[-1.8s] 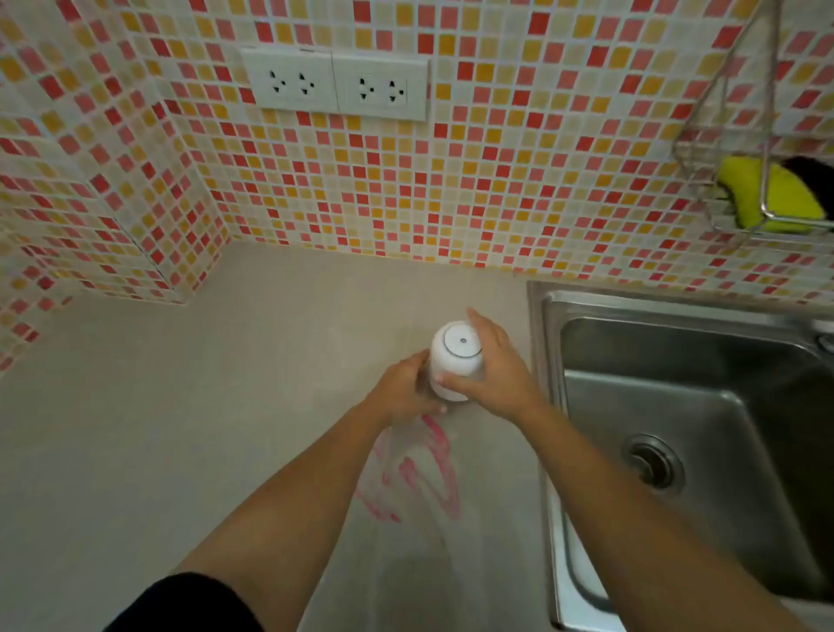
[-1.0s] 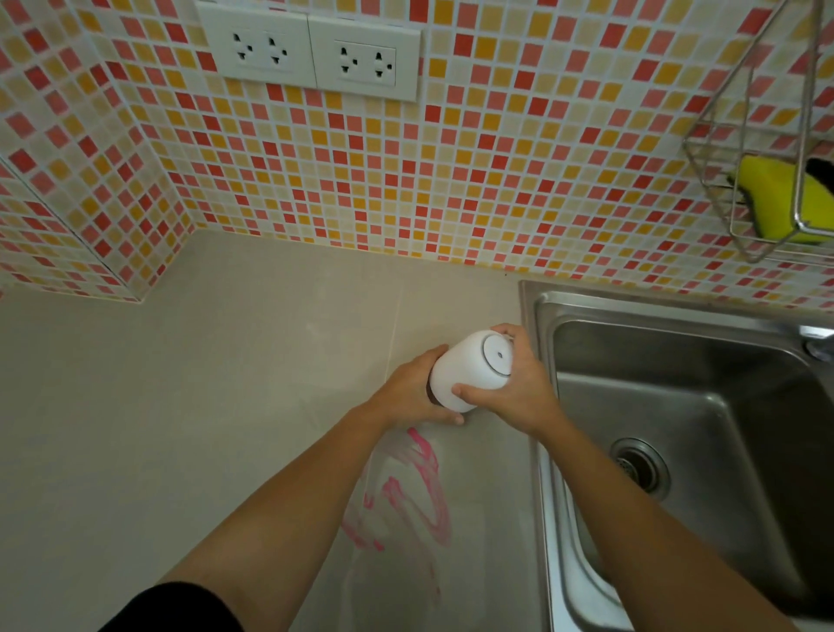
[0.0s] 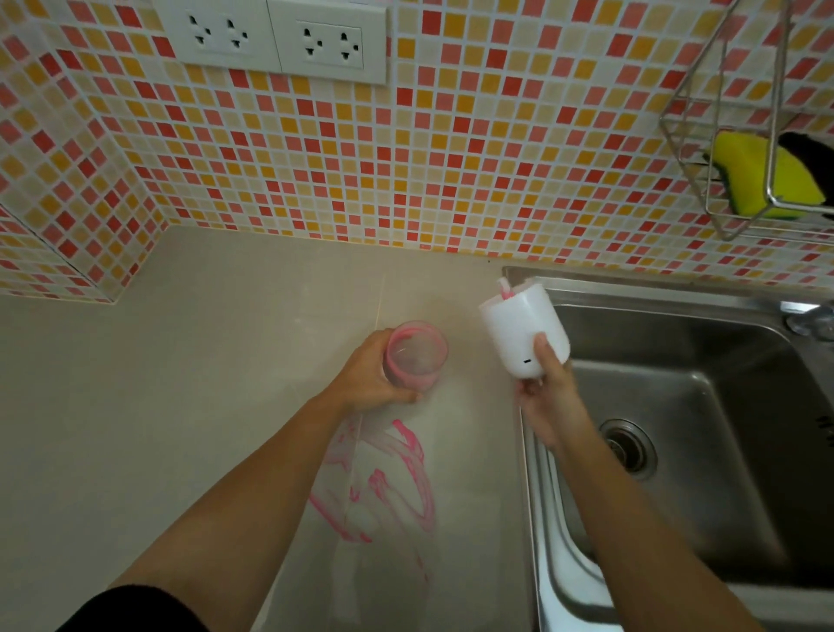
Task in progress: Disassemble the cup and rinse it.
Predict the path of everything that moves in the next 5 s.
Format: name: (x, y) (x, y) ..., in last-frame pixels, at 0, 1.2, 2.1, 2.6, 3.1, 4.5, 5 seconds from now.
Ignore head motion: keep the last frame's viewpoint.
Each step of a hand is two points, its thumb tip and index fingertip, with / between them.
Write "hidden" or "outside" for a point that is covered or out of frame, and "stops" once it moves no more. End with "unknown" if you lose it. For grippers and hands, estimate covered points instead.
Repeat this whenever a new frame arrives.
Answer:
white plastic cup cover: (525, 330) (475, 354) stops
clear plastic cup: (414, 357) (488, 333) (707, 416) (719, 379) (763, 376) (805, 360) (829, 369)
pink and white toothbrush: (506, 288) hidden (476, 347) stops
left hand: (423, 401)/(411, 336) (521, 388)/(480, 291) (696, 421)/(700, 387) (690, 402)/(714, 378) (781, 418)/(750, 356) (813, 391)/(816, 355) outside/(816, 352)
right hand: (532, 341)/(529, 329) (579, 387)/(594, 355) outside outside outside (828, 373)/(803, 330) (833, 361)/(793, 340)

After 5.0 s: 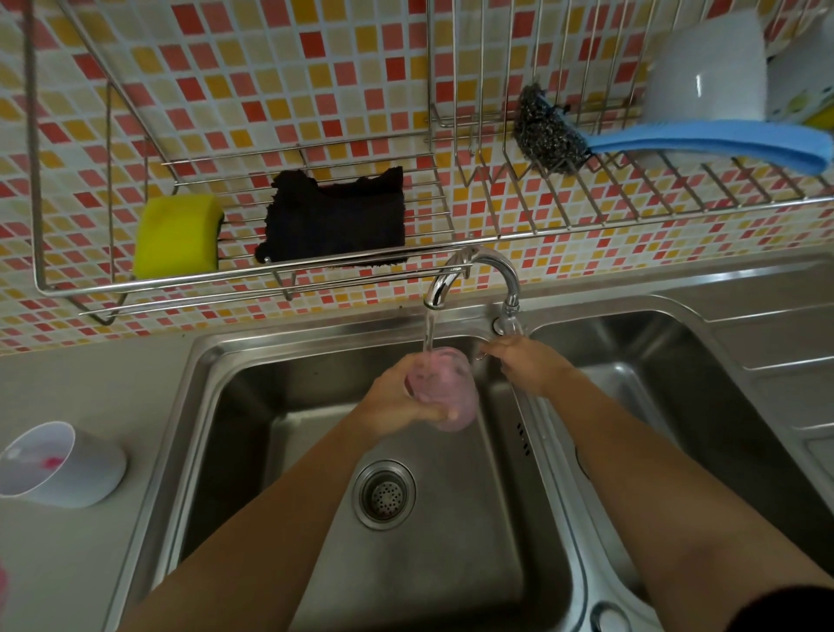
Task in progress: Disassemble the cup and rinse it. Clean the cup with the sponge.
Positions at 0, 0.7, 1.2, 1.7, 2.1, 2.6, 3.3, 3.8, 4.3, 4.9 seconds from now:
clear plastic cup: (442, 387) (428, 390) (412, 412) (360, 452) (304, 464) (148, 460) (103, 445) (216, 424) (285, 414) (273, 417)
yellow sponge with green pad: (177, 237) (177, 237) (177, 237) (177, 237) (177, 237) (180, 234) (155, 196) (204, 422) (310, 410) (330, 420)
left hand: (456, 420)/(445, 368) (435, 422)/(427, 363) (421, 450)/(413, 388) (351, 471)/(365, 408) (317, 504)/(312, 432) (169, 514)/(156, 425) (132, 504)/(118, 410) (229, 494)/(218, 379) (301, 482)/(281, 374) (303, 457)/(240, 368)
right hand: (512, 360)/(479, 346) (492, 355)/(483, 340) (515, 323)/(509, 311) (529, 339)/(525, 345) (436, 344)/(430, 379) (128, 250)/(142, 203) (98, 182)/(125, 184) (152, 518)/(170, 478) (320, 461)/(296, 458) (354, 472)/(322, 458)

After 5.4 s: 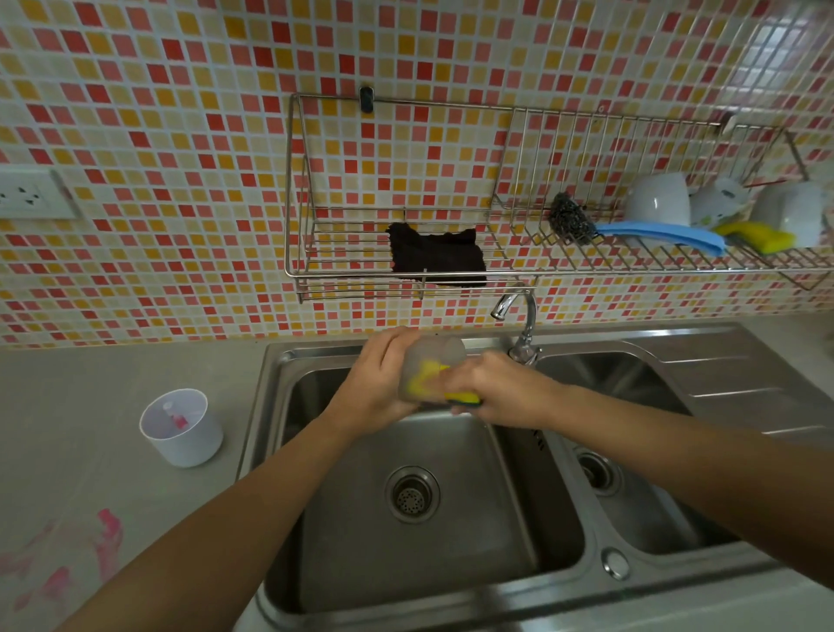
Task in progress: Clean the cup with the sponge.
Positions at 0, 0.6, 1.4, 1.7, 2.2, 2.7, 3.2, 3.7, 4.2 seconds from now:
clear plastic cup: (431, 370) (443, 383) (466, 375) (460, 370) (462, 378) (465, 388) (464, 400) (467, 399) (454, 402)
yellow sponge with green pad: (442, 384) (456, 379) (467, 377) (467, 389) (467, 394) (472, 401) (485, 387) (475, 421) (476, 410)
left hand: (438, 396)/(421, 330) (448, 421)/(452, 338) (470, 406)/(458, 336) (466, 389)/(446, 335) (470, 405)/(456, 339) (460, 414)/(456, 346) (466, 439)/(472, 357) (459, 415)/(459, 366) (455, 437)/(441, 368)
right hand: (459, 408)/(442, 398) (480, 395)/(456, 399) (503, 403)/(467, 394) (487, 423)/(470, 406) (482, 418)/(463, 404) (480, 427)/(463, 410) (504, 416)/(480, 413) (495, 440)/(479, 436) (480, 426)/(460, 408)

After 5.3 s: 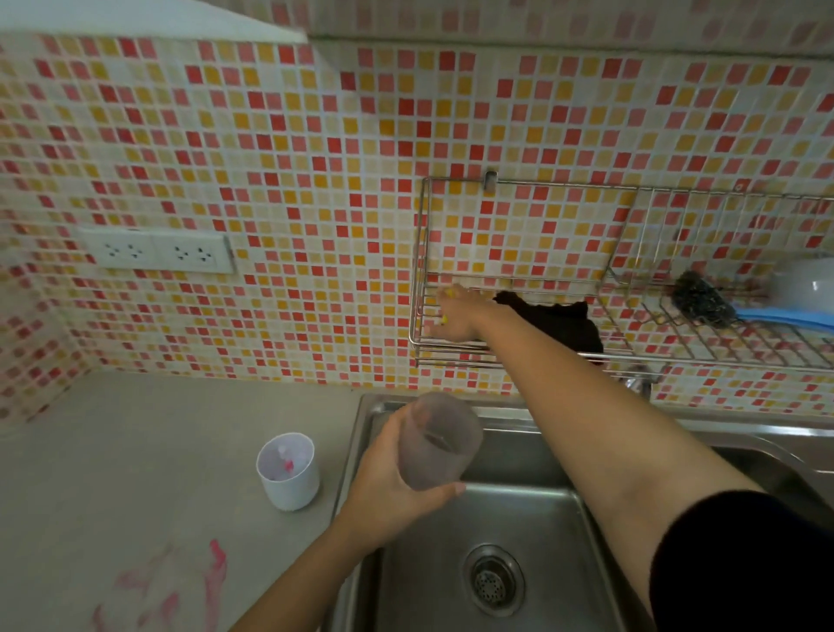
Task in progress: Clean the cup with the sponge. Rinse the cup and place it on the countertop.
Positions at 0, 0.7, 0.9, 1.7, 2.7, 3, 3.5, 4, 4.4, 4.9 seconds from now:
clear plastic cup: (438, 442) (584, 482) (616, 482) (637, 442) (626, 459) (626, 463) (634, 458) (629, 460) (598, 489) (539, 487)
yellow sponge with green pad: (447, 310) (462, 317) stops
chrome faucet handle: (637, 439) (637, 439) (637, 439) (642, 439) (654, 441) (654, 441) (641, 441) (630, 436) stops
left hand: (469, 484)/(432, 400) (584, 530)/(540, 447) (612, 527)/(557, 457) (627, 478)/(582, 429) (600, 490)/(581, 437) (606, 488)/(578, 442) (607, 484)/(585, 440) (605, 493)/(581, 445) (587, 529)/(551, 474) (513, 533)/(524, 482)
right hand: (424, 330)/(436, 290) (722, 411)/(709, 396) (668, 473)/(690, 450) (638, 500)/(637, 453) (668, 527)/(660, 499) (668, 529)/(656, 502) (647, 484)/(632, 448) (644, 431)/(637, 434) (640, 507)/(648, 484) (646, 536)/(646, 505)

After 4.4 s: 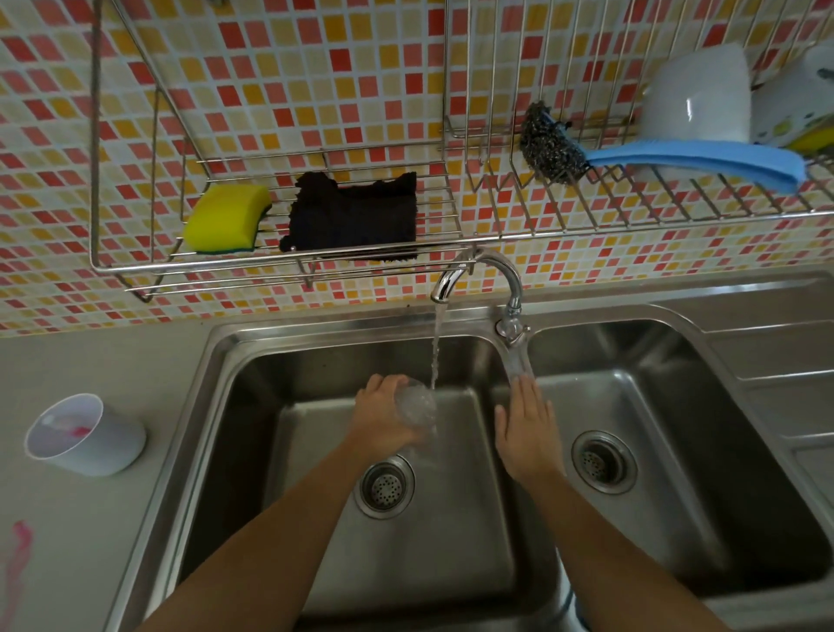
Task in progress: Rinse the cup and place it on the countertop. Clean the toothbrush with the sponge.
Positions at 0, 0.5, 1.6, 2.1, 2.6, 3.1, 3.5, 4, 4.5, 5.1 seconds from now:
clear plastic cup: (414, 410) (354, 413) (87, 539) outside stops
pink and white toothbrush: (76, 430) (76, 430) (76, 430) (76, 430) (76, 430) (73, 431) (74, 430) (3, 402) (103, 384) (165, 359)
yellow sponge with green pad: (227, 218) (227, 218) (227, 218) (227, 218) (227, 218) (227, 218) (227, 218) (227, 218) (227, 218) (107, 161)
left hand: (433, 442)/(410, 386) (364, 455)/(380, 399) (57, 575)/(57, 490) outside outside (42, 424)/(73, 408) (49, 416)/(51, 419) outside (36, 360)/(69, 365) (93, 355)/(129, 357)
right hand: (503, 406)/(521, 378) (507, 435)/(519, 399) (236, 487)/(258, 448) (109, 504)/(160, 452) (90, 495)/(157, 431) (42, 469)/(99, 412) (48, 471)/(114, 409) (98, 472)/(142, 404) (116, 154)/(178, 132) (118, 176)/(154, 109)

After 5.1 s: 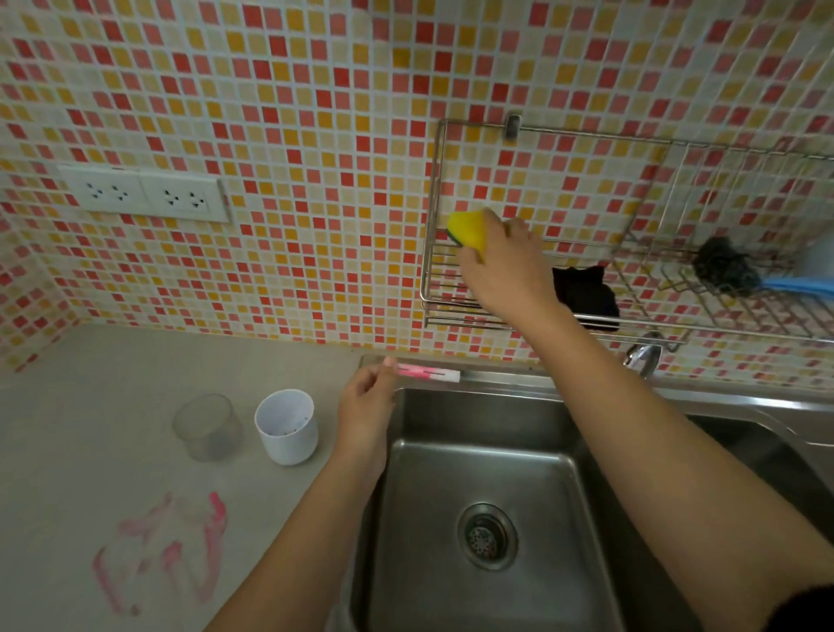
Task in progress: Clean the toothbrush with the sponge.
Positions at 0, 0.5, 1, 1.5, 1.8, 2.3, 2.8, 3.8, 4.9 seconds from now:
pink and white toothbrush: (424, 373) (470, 391) (500, 405) (513, 404) (510, 417) (536, 421) (570, 424) (567, 410) (586, 408)
yellow sponge with green pad: (470, 232) (514, 397) (534, 388) (548, 389) (543, 401) (578, 417) (611, 424) (632, 426) (620, 401)
left hand: (391, 359)/(403, 365) (472, 387)/(476, 394) (503, 405)/(506, 407) (510, 412)/(502, 410) (512, 427)/(512, 418) (546, 432)/(548, 422) (581, 425)/(581, 438) (570, 403)/(564, 401) (591, 405)/(592, 399)
right hand: (467, 241)/(489, 202) (514, 425)/(529, 369) (526, 413)/(533, 374) (539, 418)/(546, 374) (547, 421)/(549, 379) (585, 440)/(581, 392) (609, 444)/(619, 401) (632, 443)/(634, 416) (617, 410)/(613, 379)

